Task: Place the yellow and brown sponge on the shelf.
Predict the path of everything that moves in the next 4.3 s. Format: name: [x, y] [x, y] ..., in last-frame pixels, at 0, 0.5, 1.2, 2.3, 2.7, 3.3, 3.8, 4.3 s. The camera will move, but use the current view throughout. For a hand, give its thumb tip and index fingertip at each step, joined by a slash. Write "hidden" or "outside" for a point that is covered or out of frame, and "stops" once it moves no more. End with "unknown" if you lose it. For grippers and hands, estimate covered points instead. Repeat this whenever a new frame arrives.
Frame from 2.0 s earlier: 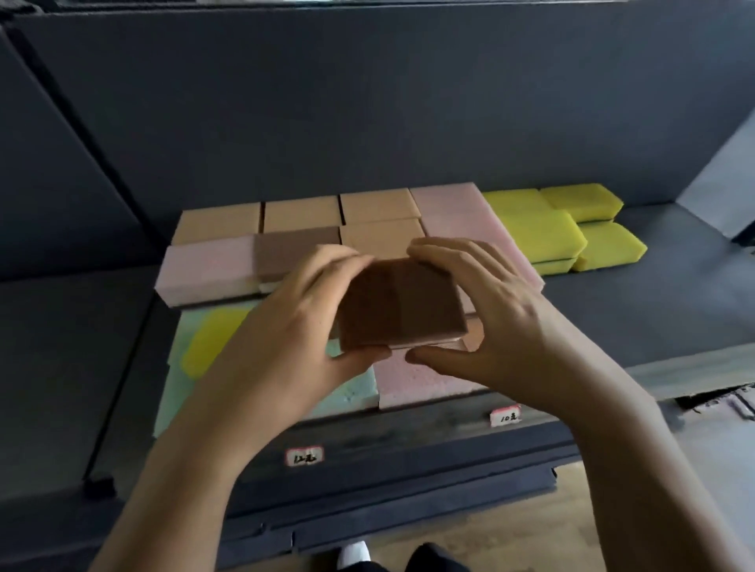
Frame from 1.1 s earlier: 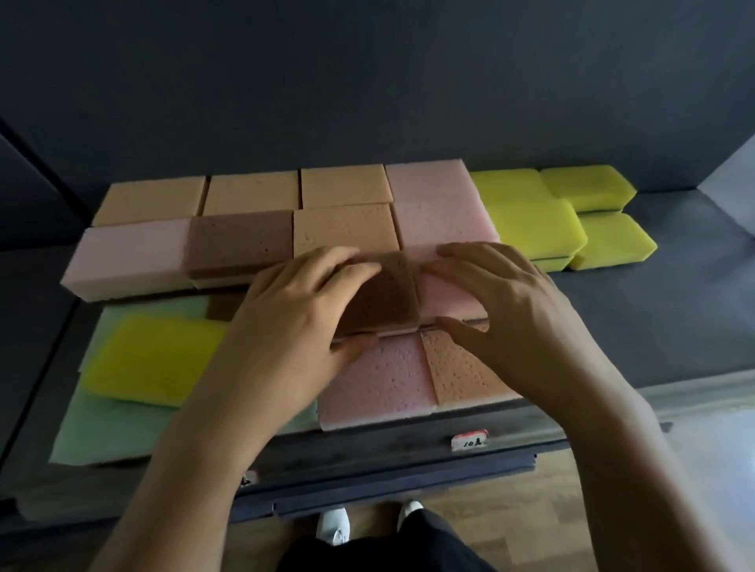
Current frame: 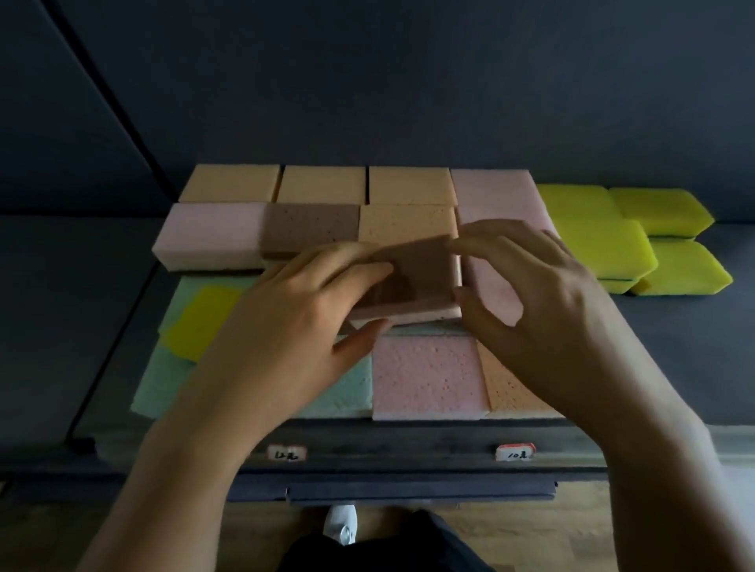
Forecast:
brown layered sponge: [407, 281] [396, 289] [439, 291] [417, 292] stops
yellow sponge: [203, 322] [203, 322] [203, 322] [263, 337] [317, 290] [595, 273] [705, 267] [652, 258]
left hand: [382, 323]/[383, 264] [341, 330]/[347, 280] [419, 323]/[441, 276] [231, 388]/[244, 299] [255, 350]/[255, 238] [652, 317]/[617, 221] [718, 298]/[705, 224] [628, 288]/[625, 252]
right hand: [465, 290]/[453, 246] [457, 306]/[417, 273] [493, 336]/[493, 272] [241, 344]/[256, 281] [293, 338]/[308, 258] [626, 316]/[632, 245] outside/[747, 248] [694, 279]/[685, 237]

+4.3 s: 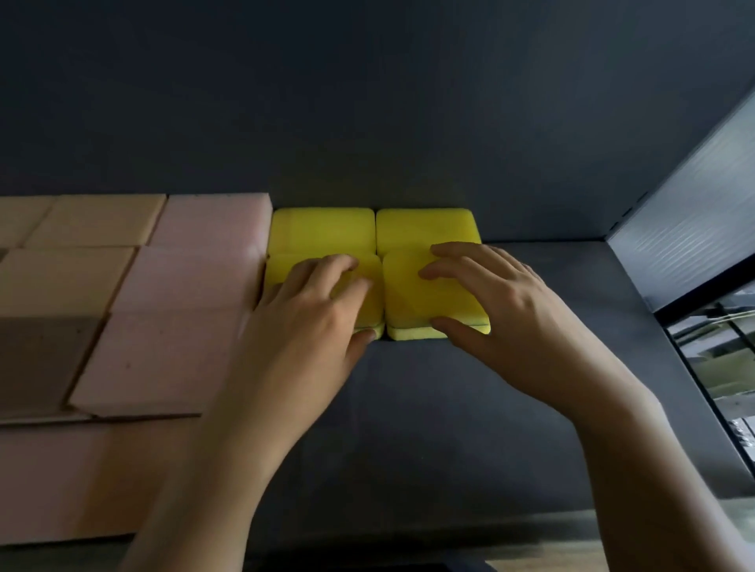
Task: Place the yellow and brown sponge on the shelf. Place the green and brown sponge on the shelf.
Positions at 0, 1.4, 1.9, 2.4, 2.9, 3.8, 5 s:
yellow sponge: [434, 289] hidden hidden hidden hidden hidden [395, 302]
left hand: [360, 337]/[359, 292] outside unknown
right hand: [433, 325]/[425, 274] outside outside outside outside outside outside

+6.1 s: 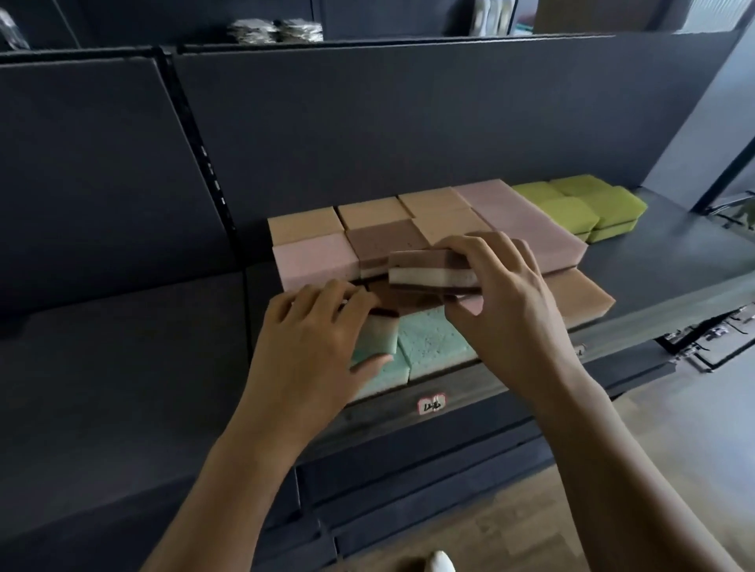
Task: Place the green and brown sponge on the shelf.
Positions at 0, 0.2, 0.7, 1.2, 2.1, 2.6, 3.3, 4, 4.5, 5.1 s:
green sponge with brown scouring pad: [373, 335] [378, 315] [375, 322] [378, 331] [378, 331] [378, 331] [341, 329] [462, 223] [475, 219] [475, 219]
brown layered sponge: [433, 272] [424, 260] [415, 255] [409, 261] [429, 246] [421, 235] [282, 278] [383, 245] [415, 279] [424, 277]
left hand: [382, 357]/[367, 306] [386, 336]/[372, 289] [411, 335]/[371, 312] [377, 284]/[377, 239] [437, 269]/[429, 223] [432, 259]/[419, 217] [297, 307]/[274, 258] [392, 271]/[375, 229] [422, 303]/[406, 263] [429, 298]/[417, 261]
right hand: [447, 305]/[447, 244] [440, 289]/[434, 230] [434, 280]/[429, 231] [417, 282]/[417, 237] [459, 280]/[459, 211] [460, 280]/[451, 235] [341, 355]/[326, 291] [455, 238]/[463, 199] [459, 303]/[452, 263] [469, 295]/[459, 266]

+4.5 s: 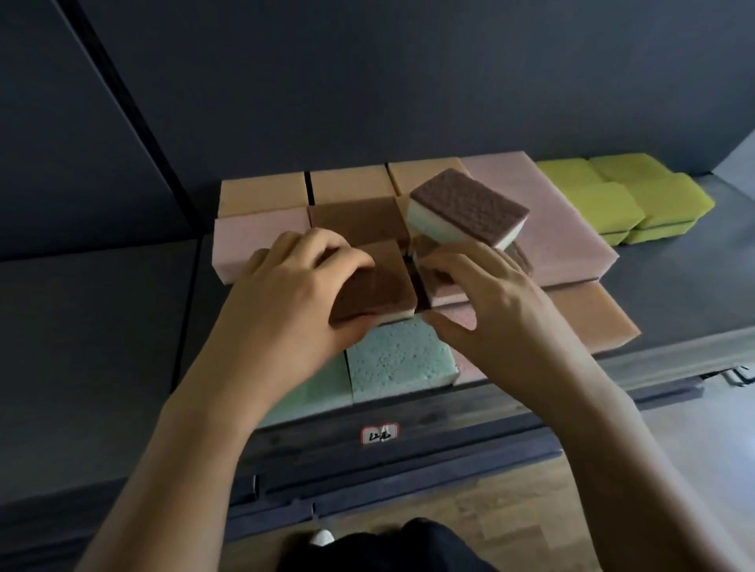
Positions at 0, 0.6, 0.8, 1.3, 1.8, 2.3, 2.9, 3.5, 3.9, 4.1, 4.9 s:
green sponge with brown scouring pad: [467, 211] [467, 211] [467, 211] [467, 211] [467, 211] [480, 218] [340, 224] [234, 317] [231, 315] [237, 313] [259, 298]
brown layered sponge: [372, 284] [390, 279] [396, 273] [400, 273] [380, 280] stops
left hand: [373, 318]/[365, 261] [392, 307]/[384, 257] [396, 305]/[389, 254] [391, 305]/[391, 258] [436, 263]/[422, 221] [476, 249]/[494, 160] [356, 269]/[321, 174] [192, 379]/[187, 284] [216, 371]/[185, 263] [214, 365]/[194, 262] [257, 353]/[240, 253]
right hand: [428, 318]/[427, 266] [447, 307]/[439, 268] [445, 296]/[439, 267] [447, 297]/[441, 267] [476, 280]/[470, 241] [518, 231]/[516, 204] [399, 240]/[402, 197] [235, 361]/[238, 283] [226, 313]/[237, 268] [245, 375]/[240, 270] [323, 344]/[319, 243]

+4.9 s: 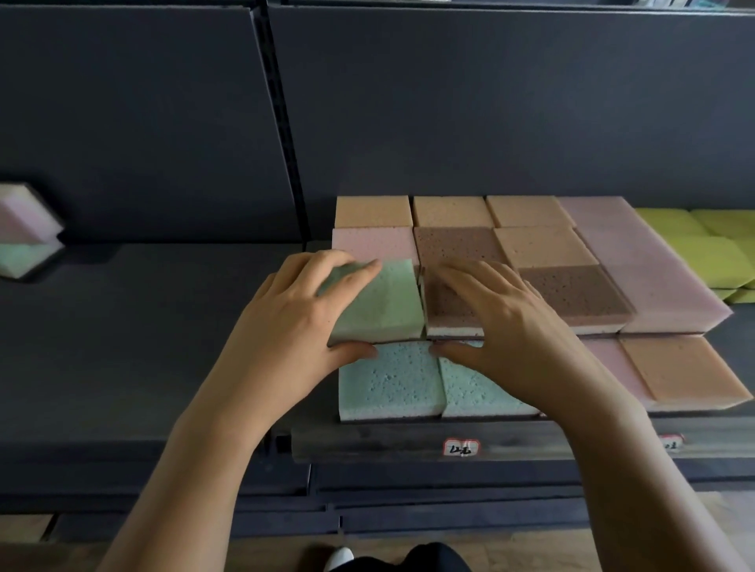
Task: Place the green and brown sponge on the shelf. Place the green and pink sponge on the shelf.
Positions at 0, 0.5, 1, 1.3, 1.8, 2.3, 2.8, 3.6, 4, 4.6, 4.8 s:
green sponge with brown scouring pad: [375, 302] [389, 301] [392, 302] [395, 301] [382, 307] stops
mint green sponge: [26, 258] [26, 258] [26, 258] [26, 258] [26, 258] [26, 258] [26, 258] [24, 252] [56, 271] [186, 257] [279, 235]
pink sponge: [26, 215] [26, 215] [26, 215] [26, 215] [26, 215] [26, 215] [26, 215] [25, 227] [63, 257] [265, 266] [377, 257]
left hand: [372, 350]/[370, 260] [382, 342]/[384, 264] [399, 333]/[404, 273] [396, 336]/[406, 289] [383, 334]/[373, 279] [111, 432]/[75, 389] outside outside [35, 289]/[4, 249] [167, 302]/[145, 236] [273, 281]/[251, 207]
right hand: [426, 352]/[434, 261] [445, 336]/[434, 272] [449, 332]/[440, 269] [450, 336]/[439, 275] [437, 332]/[431, 278] [149, 396]/[129, 338] outside outside [24, 271]/[10, 217] [238, 291]/[238, 224] [361, 283]/[372, 214]

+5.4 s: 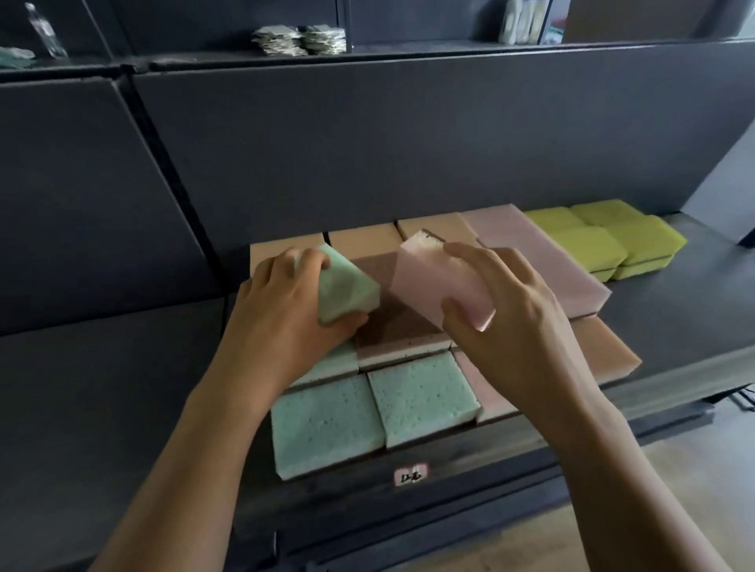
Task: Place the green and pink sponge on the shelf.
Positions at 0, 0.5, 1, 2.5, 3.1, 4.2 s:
mint green sponge: [342, 287] [314, 284] stops
pink sponge: [440, 281] [449, 309] [470, 348] [636, 336] [618, 333] [657, 334]
left hand: [371, 315]/[331, 259] [427, 341]/[418, 248] [438, 372]/[431, 286] [556, 380]/[541, 297] [522, 343]/[521, 301] [413, 354]/[397, 309]
right hand: [451, 306]/[450, 245] [458, 333]/[455, 268] [462, 399]/[487, 304] [619, 371]/[602, 316] [603, 364]/[576, 316] [482, 344]/[455, 291]

